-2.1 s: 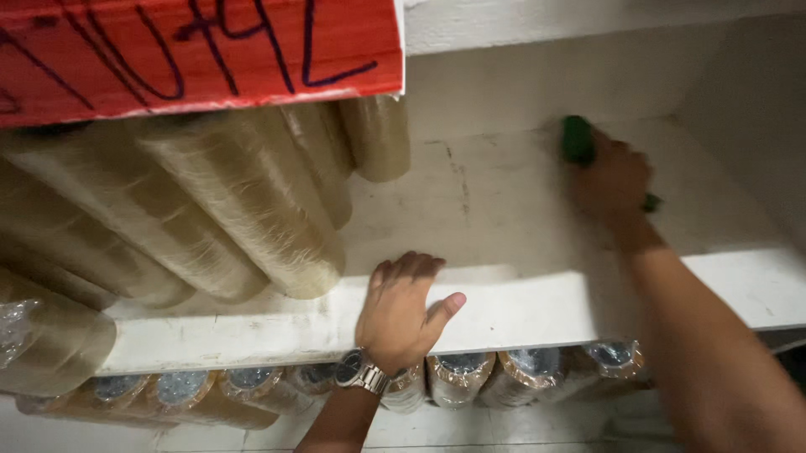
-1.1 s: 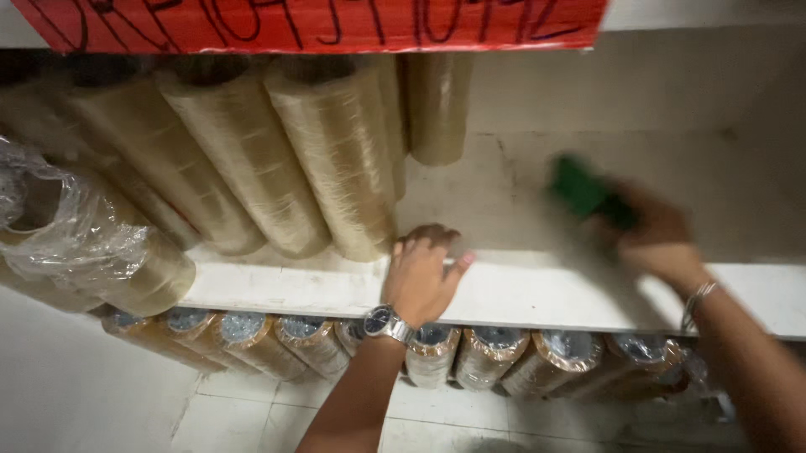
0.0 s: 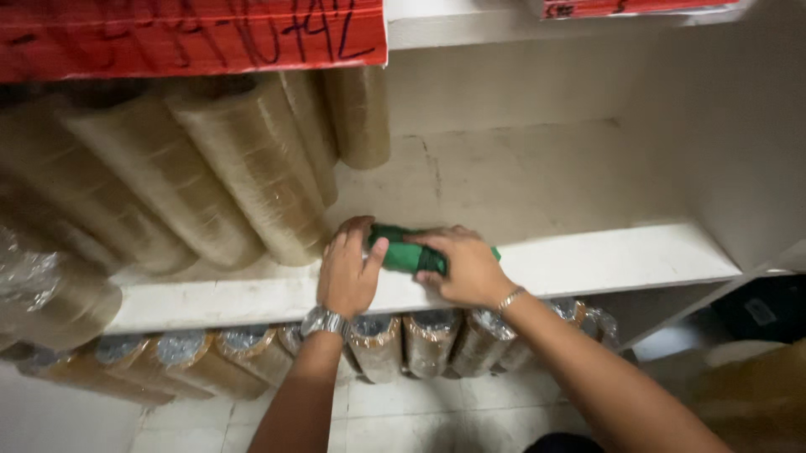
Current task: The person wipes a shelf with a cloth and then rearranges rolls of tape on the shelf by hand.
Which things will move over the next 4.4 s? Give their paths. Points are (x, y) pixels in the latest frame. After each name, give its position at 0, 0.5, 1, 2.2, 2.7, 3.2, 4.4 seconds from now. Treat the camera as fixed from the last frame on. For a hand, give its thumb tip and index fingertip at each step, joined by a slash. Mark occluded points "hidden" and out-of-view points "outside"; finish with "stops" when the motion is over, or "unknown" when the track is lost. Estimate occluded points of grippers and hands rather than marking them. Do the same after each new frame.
green cloth: (416, 254) (522, 215) (605, 206) (592, 203) stops
stack of clear tape rolls: (361, 117) (361, 117) (361, 117) (348, 122) (379, 117) (431, 217) (666, 425)
left hand: (385, 244)/(373, 224) (398, 280)/(389, 269) (412, 324)/(393, 278) (402, 317)/(392, 274) (409, 318)/(395, 279) (413, 312)/(371, 242) outside/(596, 380)
right hand: (420, 280)/(409, 242) (525, 251)/(529, 211) (526, 191)/(547, 151) (340, 97)/(355, 47) (369, 169)/(395, 108) (440, 287)/(466, 216) outside/(738, 405)

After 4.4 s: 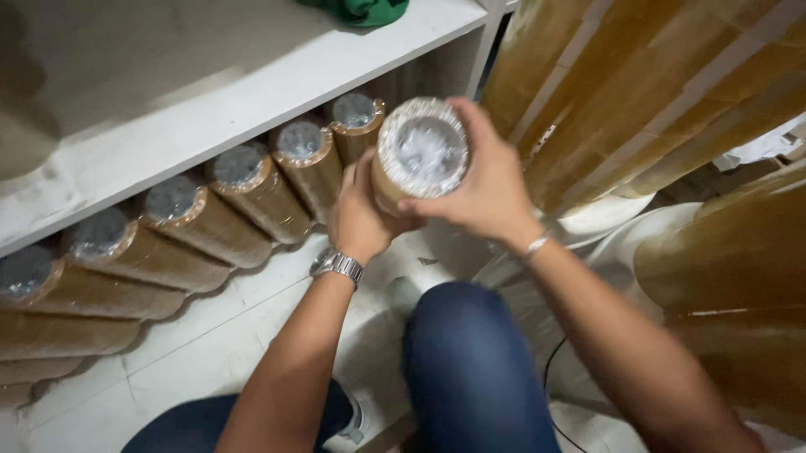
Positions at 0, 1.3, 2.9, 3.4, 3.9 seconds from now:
stack of clear tape rolls: (417, 159) (411, 209) stops
left hand: (427, 228)/(379, 158) (341, 266)/(340, 234) (59, 284)/(69, 277) (70, 303)/(84, 301) outside
right hand: (405, 212)/(449, 110) (406, 229)/(426, 175) unknown

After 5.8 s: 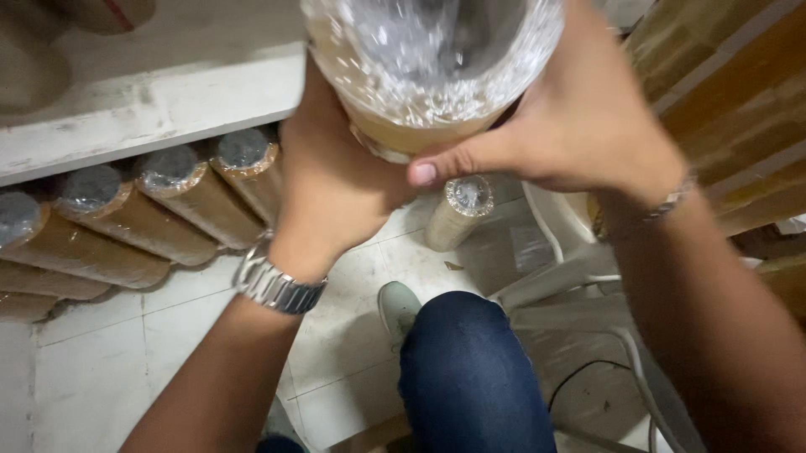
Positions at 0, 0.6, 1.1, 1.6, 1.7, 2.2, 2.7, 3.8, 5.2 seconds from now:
stack of clear tape rolls: (422, 73) (414, 185) (414, 216) (405, 213) (413, 221) stops
stack of clear tape rolls: hidden hidden hidden hidden outside outside outside (464, 133) (477, 249)
left hand: (462, 163)/(356, 45) (417, 222)/(391, 174) (421, 244)/(392, 202) (415, 215)/(409, 179) (373, 139)/(378, 118) (175, 154)/(151, 118) (136, 95)/(112, 77) (337, 100)/(406, 109) (416, 177)/(416, 169)
right hand: (418, 185)/outside (407, 221)/(439, 146) (413, 238)/(429, 182) (423, 214)/(415, 170) (395, 126)/(382, 102) outside outside (448, 257)/(572, 47) (467, 256)/(510, 222)

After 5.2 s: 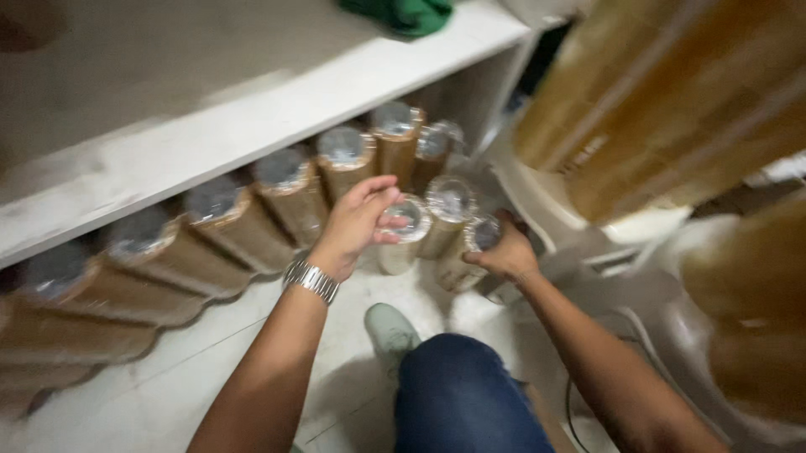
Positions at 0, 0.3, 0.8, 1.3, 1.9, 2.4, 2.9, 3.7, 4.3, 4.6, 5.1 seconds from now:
stack of clear tape rolls: hidden (15, 2) (15, 2) (15, 2) (15, 2) outside outside outside (100, 81) (179, 139) (270, 187)
left hand: (396, 197)/(394, 188) (347, 163)/(350, 156) (301, 147)/(305, 140) (166, 127)/(164, 114) (129, 204)/(101, 174) (139, 200)/(113, 170) (141, 203)/(124, 175) (147, 198)/(127, 175) (80, 153)/(75, 151) (96, 116)/(129, 150) (198, 147)/(137, 170)
right hand: (461, 263)/(496, 221) (457, 269)/(495, 227) (436, 267)/(494, 243) (308, 179)/(302, 120) unknown

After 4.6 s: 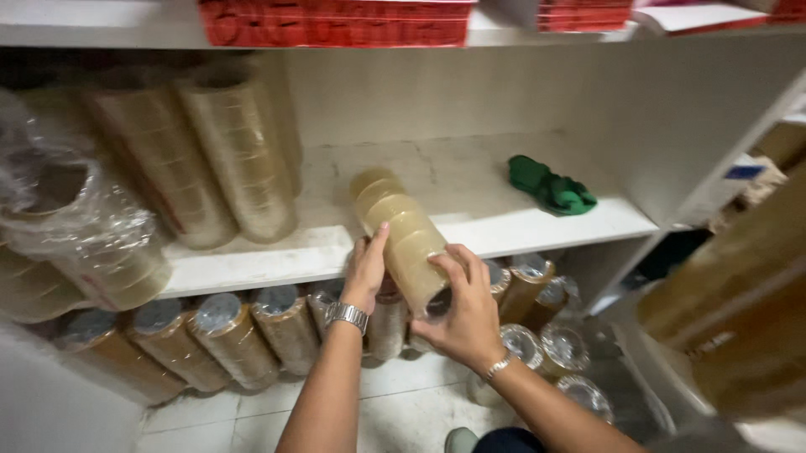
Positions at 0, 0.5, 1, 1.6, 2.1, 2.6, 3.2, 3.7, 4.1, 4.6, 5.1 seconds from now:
stack of clear tape rolls: (403, 242) (462, 286) (538, 334) (542, 316) (606, 292) (606, 284) (600, 288) (607, 285) (618, 296) stops
left hand: (394, 223)/(375, 241) (449, 254)/(381, 254) (502, 323)/(501, 349) (511, 316)/(511, 360) (599, 344)/(583, 304) (620, 336)/(582, 275) (618, 333)/(578, 271) (610, 334)/(582, 270) (501, 293)/(500, 254) (373, 268)/(357, 251) (365, 272)/(352, 253)
right hand: (416, 329)/(431, 266) (511, 387)/(540, 304) (579, 384)/(583, 300) (559, 341)/(565, 269) (616, 295)/(631, 247) (628, 308)/(630, 241) (622, 309)/(637, 246) (616, 300)/(643, 253) (530, 250)/(533, 214) (338, 170)/(334, 114) (227, 157)/(218, 91)

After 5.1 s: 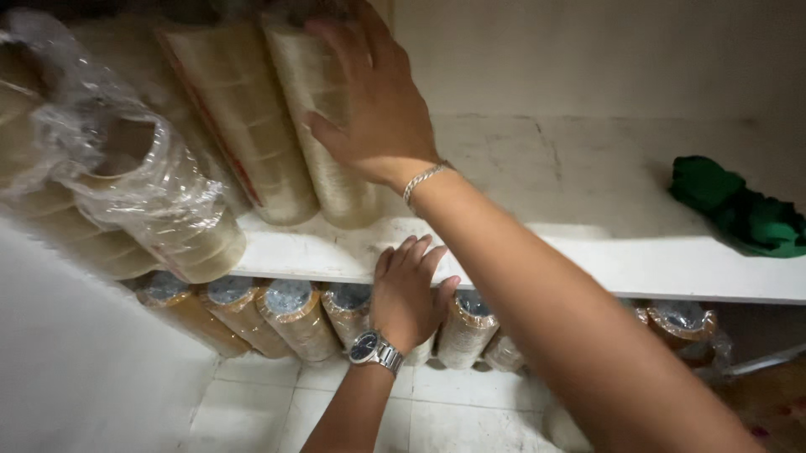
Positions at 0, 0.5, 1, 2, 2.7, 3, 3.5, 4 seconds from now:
stack of clear tape rolls: (321, 120) (333, 111) (353, 120) (425, 216) (456, 218) (462, 239) (448, 255) (496, 239)
left hand: (455, 287)/(442, 259) (429, 290)/(422, 261) (387, 271)/(370, 251) (410, 238)/(353, 236) (413, 245)/(377, 250) (388, 233)/(376, 250) (396, 241)/(377, 268) (447, 258)/(434, 269)
right hand: (311, 127)/(309, 35) (333, 154)/(327, 44) (370, 180)/(383, 99) (511, 327)/(581, 223) (553, 268)/(581, 235) (576, 247)/(578, 263) (589, 258)/(601, 291) (728, 314)/(666, 280)

